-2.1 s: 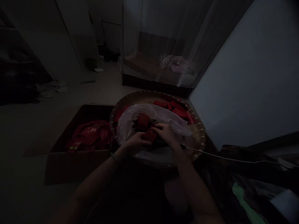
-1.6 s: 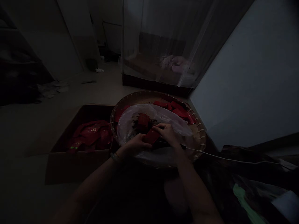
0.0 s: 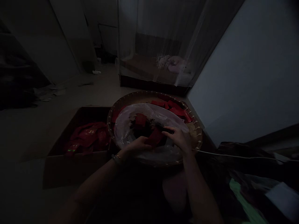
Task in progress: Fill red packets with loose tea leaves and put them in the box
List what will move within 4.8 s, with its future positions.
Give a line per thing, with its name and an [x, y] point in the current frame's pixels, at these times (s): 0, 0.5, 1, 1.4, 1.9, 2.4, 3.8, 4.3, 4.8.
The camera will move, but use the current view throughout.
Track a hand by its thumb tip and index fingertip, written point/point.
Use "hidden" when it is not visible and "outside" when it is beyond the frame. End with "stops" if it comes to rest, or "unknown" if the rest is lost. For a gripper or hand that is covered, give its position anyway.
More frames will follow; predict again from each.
red tea packet: [155, 138] [155, 138] [155, 137] [147, 129] [150, 136] [84, 123] hidden hidden hidden
black corded heat sealer: [167, 132] [167, 131] [167, 132] [166, 137] [166, 143] stops
left hand: [152, 149]/[155, 147] [151, 149]/[155, 147] [150, 147]/[154, 146] [146, 138]/[145, 136] [148, 145]/[148, 142] [127, 123]/[128, 121] [132, 125]/[140, 128] [144, 138]/[143, 130] [143, 139]/[144, 131]
right hand: [163, 132]/[162, 127] [162, 131]/[162, 127] [163, 133]/[162, 128] [163, 140]/[162, 133] [155, 125]/[155, 130] [149, 123]/[147, 127] [152, 134]/[147, 132] [147, 135]/[144, 129] [147, 136]/[144, 131]

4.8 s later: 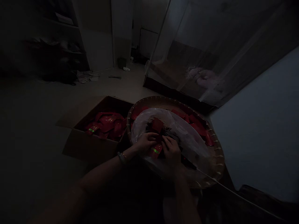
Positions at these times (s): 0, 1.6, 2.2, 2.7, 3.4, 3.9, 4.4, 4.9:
red tea packet with gold print: [157, 149] [165, 145] [157, 132] stops
left hand: [157, 144]/[160, 136] [158, 146]/[164, 137] [153, 137]/[156, 128] stops
right hand: [163, 142]/[161, 137] [173, 140]/[158, 139] [163, 160]/[159, 148] [153, 151]/[155, 137] [155, 146]/[152, 139] [157, 146]/[154, 140] unknown

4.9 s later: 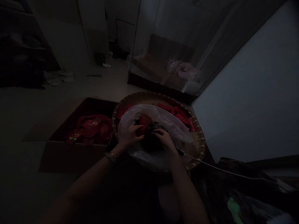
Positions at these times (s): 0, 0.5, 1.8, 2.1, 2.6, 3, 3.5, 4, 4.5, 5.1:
red tea packet with gold print: [144, 131] [146, 131] [146, 131] [146, 132] [145, 131] [147, 133] [148, 133] [149, 135] [147, 137] [148, 138]
left hand: [143, 135]/[144, 126] [144, 136]/[145, 127] [145, 137]/[146, 129] [144, 137]/[146, 129] [144, 137]/[145, 128] [146, 138]/[146, 127] [145, 139]/[145, 137] [146, 138]/[147, 138] [146, 146]/[145, 141] [145, 144]/[146, 139]
right hand: [152, 135]/[152, 132] [156, 136]/[158, 129] [156, 133]/[150, 127] [155, 130]/[150, 126] [157, 131]/[155, 129] [152, 132]/[151, 128] [152, 137]/[152, 133] [149, 140]/[149, 141] [149, 139]/[148, 141] [151, 132]/[151, 132]

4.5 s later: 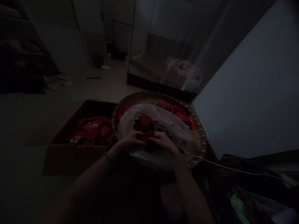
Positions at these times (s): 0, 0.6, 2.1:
right hand: [148, 139]/[148, 141] [150, 131]/[151, 132] [150, 131]/[150, 135]

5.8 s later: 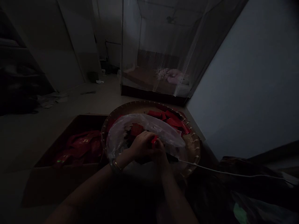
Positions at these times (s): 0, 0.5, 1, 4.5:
red tea packet with gold print: [154, 142] [149, 141] [145, 141] [139, 151]
left hand: [158, 150]/[156, 140] [154, 147]/[151, 136] [152, 145]/[148, 137] [133, 147]/[133, 148]

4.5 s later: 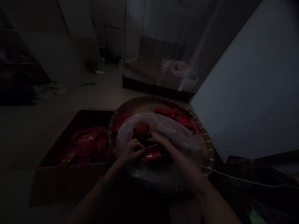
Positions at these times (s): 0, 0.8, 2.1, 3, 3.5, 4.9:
left hand: [144, 150]/[144, 151] [143, 148]/[142, 148] [145, 150]/[145, 150] [151, 157]/[153, 161] [150, 150]/[152, 153] [148, 148]/[149, 148]

